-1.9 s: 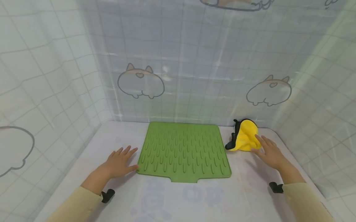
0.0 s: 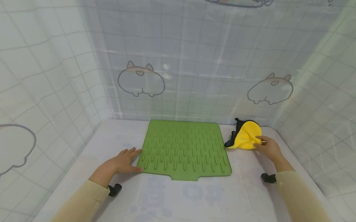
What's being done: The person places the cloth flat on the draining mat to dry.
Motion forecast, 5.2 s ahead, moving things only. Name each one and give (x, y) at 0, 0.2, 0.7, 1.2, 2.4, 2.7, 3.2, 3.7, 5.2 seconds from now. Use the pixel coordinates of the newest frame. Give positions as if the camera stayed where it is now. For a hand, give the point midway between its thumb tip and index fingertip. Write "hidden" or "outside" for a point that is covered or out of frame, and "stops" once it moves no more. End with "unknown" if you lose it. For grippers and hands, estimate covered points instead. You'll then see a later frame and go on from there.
yellow cloth with black trim: (246, 136) (246, 135) (244, 134) (242, 135) (225, 133) (216, 133) (204, 134) (192, 140) (194, 149)
right hand: (252, 141) (252, 139) (251, 133) (251, 127) (234, 117) (223, 117) (208, 118) (193, 124) (187, 138)

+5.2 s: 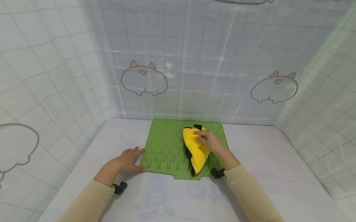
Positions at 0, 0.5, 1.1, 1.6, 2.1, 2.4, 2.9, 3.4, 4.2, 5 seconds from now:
right hand: (190, 136) (194, 134) (203, 130) (209, 127) (211, 127) (209, 129) (208, 134) (204, 139) (209, 135) (212, 136)

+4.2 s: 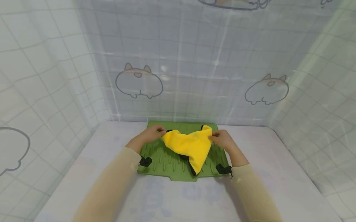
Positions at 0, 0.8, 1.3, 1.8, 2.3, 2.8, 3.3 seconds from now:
yellow cloth with black trim: (191, 146) (188, 147) (188, 147) (187, 148) (186, 146) (184, 152) (185, 152)
left hand: (160, 134) (149, 142) (156, 141) (157, 144) (154, 138) (151, 154) (154, 159)
right hand: (205, 137) (208, 137) (206, 148) (200, 149) (208, 142) (206, 146) (208, 158)

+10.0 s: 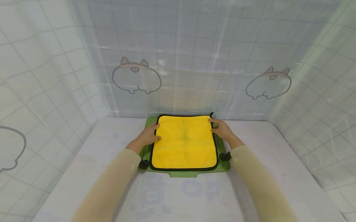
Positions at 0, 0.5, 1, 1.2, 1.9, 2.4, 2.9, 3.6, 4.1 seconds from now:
left hand: (155, 131) (156, 132) (157, 133) (157, 132) (159, 125) (165, 130) (162, 131) (157, 147) unknown
right hand: (205, 125) (204, 127) (205, 128) (206, 128) (202, 123) (195, 128) (198, 128) (200, 145) (204, 152)

